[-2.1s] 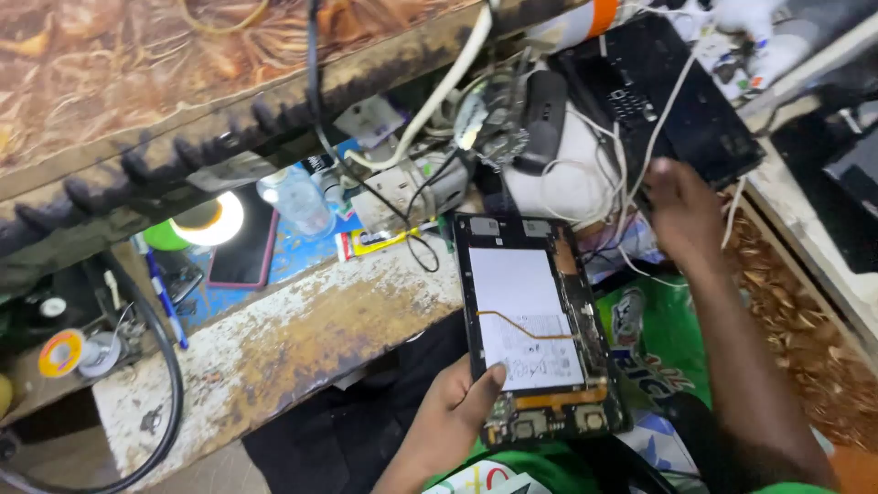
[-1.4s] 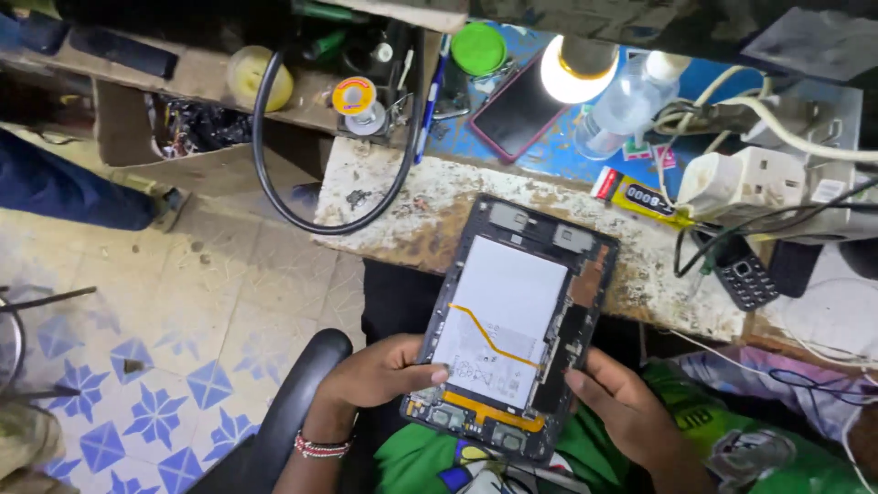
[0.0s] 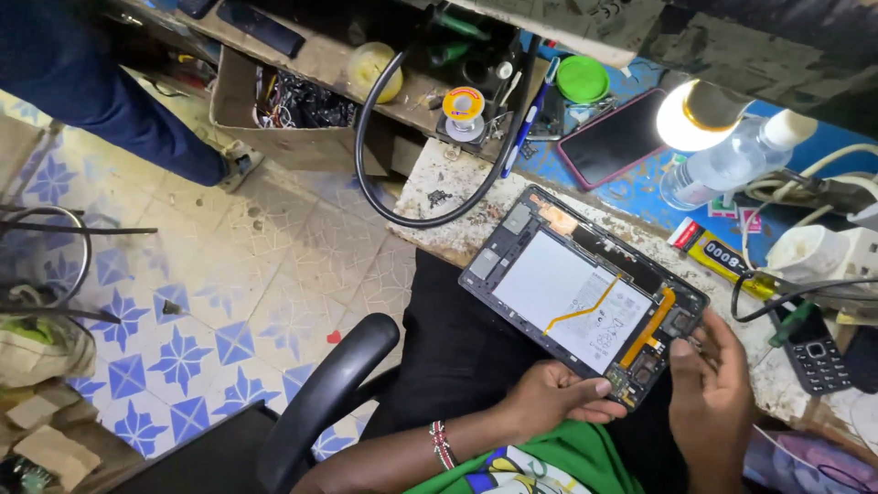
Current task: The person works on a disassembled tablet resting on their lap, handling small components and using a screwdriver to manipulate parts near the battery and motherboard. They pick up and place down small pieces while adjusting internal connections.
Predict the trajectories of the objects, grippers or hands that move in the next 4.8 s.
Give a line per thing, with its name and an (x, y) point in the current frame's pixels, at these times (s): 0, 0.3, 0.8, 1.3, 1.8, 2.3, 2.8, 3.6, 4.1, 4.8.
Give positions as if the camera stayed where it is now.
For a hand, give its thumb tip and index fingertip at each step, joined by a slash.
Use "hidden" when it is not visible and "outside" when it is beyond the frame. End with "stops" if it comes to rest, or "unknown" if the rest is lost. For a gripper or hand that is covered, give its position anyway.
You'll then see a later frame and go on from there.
opened tablet with exposed battery: (582, 298) (580, 286) (583, 283) (583, 283) (583, 283) (583, 283) (583, 283) (586, 279) (588, 309) (578, 302)
small dark circuit board: (439, 198) (439, 198) (439, 198) (439, 198) (501, 280) (578, 384) (578, 389) (663, 368) (714, 378) (669, 390)
left hand: (610, 385)/(570, 400) (620, 388)/(629, 407) (505, 315)/(506, 355) (429, 203)/(424, 181) (469, 225)/(464, 212) (580, 392)/(583, 380) (583, 397)/(585, 382) (566, 340)/(528, 362) (546, 353)/(551, 364) (520, 306)/(522, 320)
right hand: (683, 345)/(708, 314) (655, 340)/(677, 303) (712, 353)/(718, 336) (723, 360)/(712, 345) (717, 388)/(708, 371) (575, 407)/(591, 371) (577, 404)/(594, 371) (658, 387)/(679, 359) (729, 395)/(734, 368) (688, 413)/(700, 386)

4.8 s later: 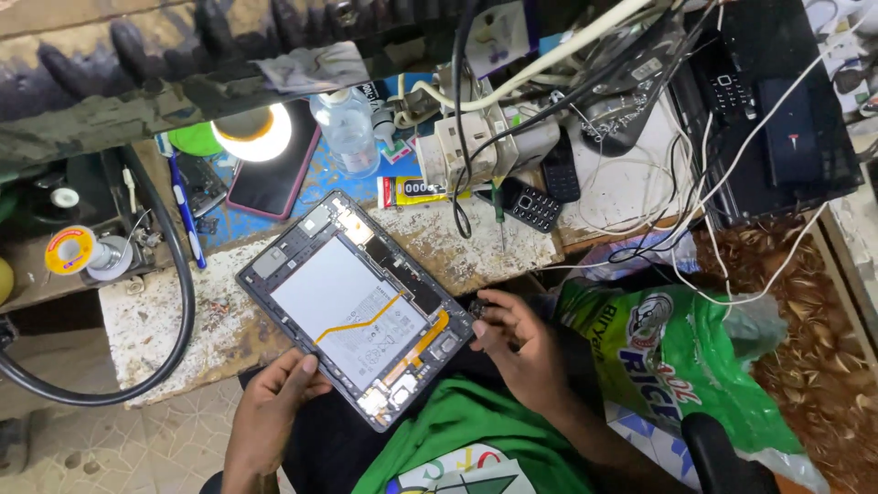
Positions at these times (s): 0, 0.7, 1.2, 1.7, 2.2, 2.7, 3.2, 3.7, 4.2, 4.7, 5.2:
opened tablet with exposed battery: (357, 310) (345, 298) (346, 287) stops
small dark circuit board: (476, 309) (457, 319) (455, 317) (446, 313) (442, 313) (439, 308) (445, 304) (457, 291) stops
solder spool with orange label: (86, 254) (86, 254) (86, 254) (86, 254) (86, 254) (86, 254) (86, 254) (86, 254) (69, 253) (64, 258) (61, 264)
left hand: (312, 359)/(330, 364) (309, 373)/(286, 360) (321, 371)/(301, 363) (321, 365)/(313, 362) (301, 376)/(298, 372) (251, 376)/(255, 376) (146, 266)/(126, 245) (130, 270)/(125, 239) (120, 249)/(123, 250) (136, 237)/(131, 246) (144, 230)/(142, 240)
right hand: (478, 327)/(480, 294) (460, 336)/(463, 301) (457, 336)/(459, 299) (458, 322)/(459, 293) (452, 317)/(456, 289) (448, 311)/(455, 283) (456, 306)/(460, 281) (465, 301)/(467, 275) stops

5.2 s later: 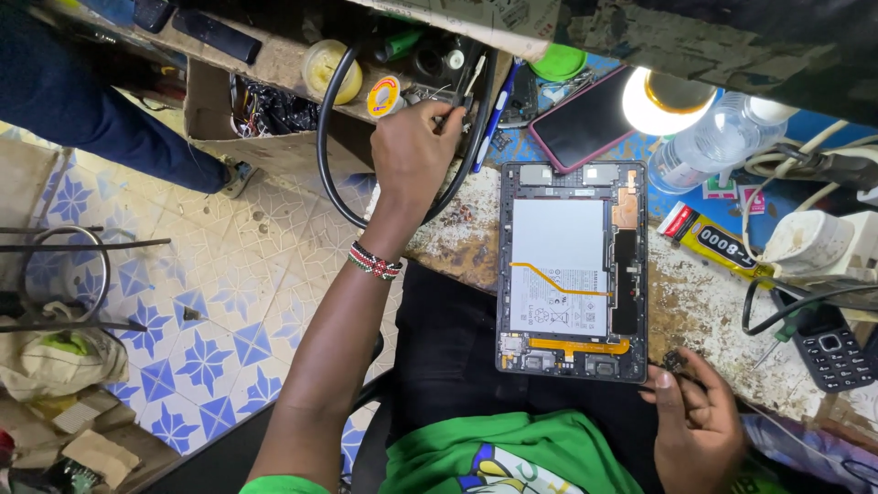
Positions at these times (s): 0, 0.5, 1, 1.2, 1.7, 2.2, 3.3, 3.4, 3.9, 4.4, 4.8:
small dark circuit board: (674, 360) (671, 362) (749, 373) (722, 369) (484, 265) (498, 253) (574, 300) (580, 304) (597, 378) (554, 380) (555, 392)
small silver metal bracket: hidden (450, 107) (465, 165) (471, 190) (488, 255) (472, 260) (458, 263) stops
left hand: (460, 112)/(450, 118) (445, 102)/(450, 112) (436, 113)/(435, 108) (443, 149)/(446, 148) (465, 252)/(467, 243) (437, 249)/(449, 253) (444, 263)/(446, 262) (440, 261)/(442, 259) (447, 297)/(454, 301) (530, 380)/(537, 375) (530, 384)/(541, 387)
right hand: (665, 372)/(684, 349) (662, 372)/(683, 349) (723, 369)/(769, 361) (714, 389)/(727, 340) (480, 274)/(484, 254) (497, 264)/(496, 240) (558, 282)/(544, 269) (571, 317)/(561, 289) (601, 391)/(604, 363) (571, 399)/(574, 369) (568, 417)/(572, 382)

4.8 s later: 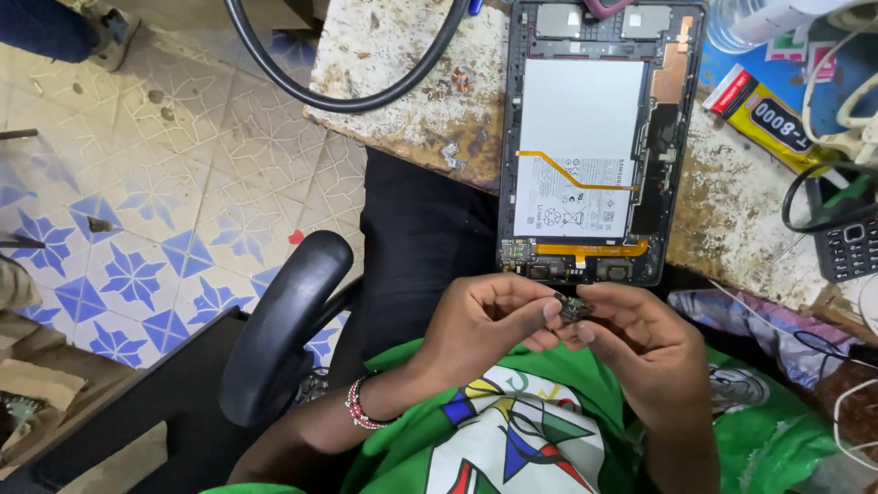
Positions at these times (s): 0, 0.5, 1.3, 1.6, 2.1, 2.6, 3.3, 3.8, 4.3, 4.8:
small dark circuit board: (573, 309) (576, 324) (586, 341) (618, 305) (597, 308) (600, 316) (599, 290) (599, 273) (591, 271) (582, 272)
left hand: (555, 307)/(560, 305) (563, 329)/(565, 325) (575, 355)/(584, 323) (553, 353)/(557, 345) (581, 328)/(583, 321) (578, 327)/(580, 317) (574, 317)/(576, 311) (561, 260)/(567, 252) (577, 268)/(587, 262) (581, 261)/(590, 256)
right hand: (583, 332)/(585, 293) (588, 337)/(589, 323) (603, 346)/(607, 341) (639, 306)/(642, 304) (614, 322)/(610, 313) (628, 312)/(621, 297) (627, 302)/(621, 298) (621, 274)/(621, 259) (614, 275)/(613, 259) (603, 278)/(606, 260)

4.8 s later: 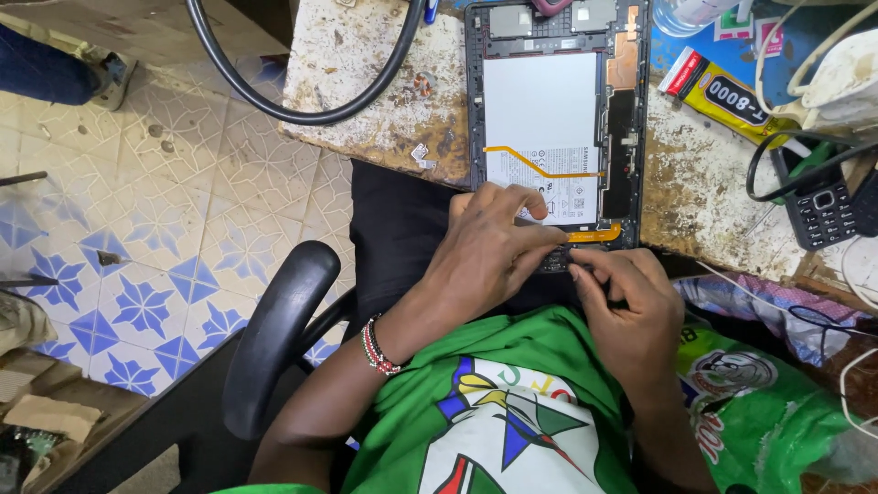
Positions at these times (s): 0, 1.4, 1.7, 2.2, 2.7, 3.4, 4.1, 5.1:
left hand: (552, 249)/(561, 243) (533, 271)/(554, 289) (536, 259)/(546, 284) (539, 261)/(544, 287) (541, 255)/(547, 285) (531, 258)/(546, 282) (531, 261)/(540, 294) (560, 254)/(560, 285)
right hand: (578, 264)/(579, 246) (566, 269)/(559, 245) (568, 269)/(558, 250) (562, 268)/(556, 246) (560, 266)/(557, 246) (563, 272)/(563, 254) (550, 278)/(554, 258) (555, 227)/(557, 217)

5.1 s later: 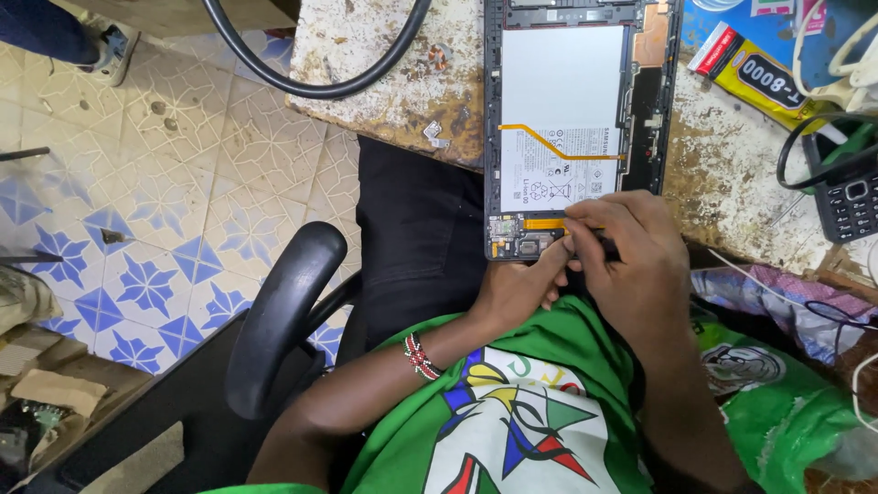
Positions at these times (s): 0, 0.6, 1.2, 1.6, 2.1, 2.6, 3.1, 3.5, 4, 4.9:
opened tablet with exposed battery: (579, 117) (580, 115) (577, 117) (581, 116) (579, 117) (580, 115) (569, 124) stops
left hand: (574, 243)/(573, 274) (570, 252)/(568, 278) (580, 279)/(564, 288) (576, 266)/(558, 282) (578, 267)/(564, 281) (572, 270)/(561, 283) (576, 273)/(565, 280) (551, 269)/(573, 271) (499, 251)/(512, 237) (494, 234)/(511, 229)
right hand: (572, 214)/(574, 204) (559, 206)/(564, 206) (554, 209)/(554, 204) (556, 211)/(556, 209) (553, 212)/(559, 206) (558, 200)/(566, 199) (729, 332)/(730, 341) (774, 310)/(774, 294) (631, 181)/(635, 168) (732, 287)/(745, 320)

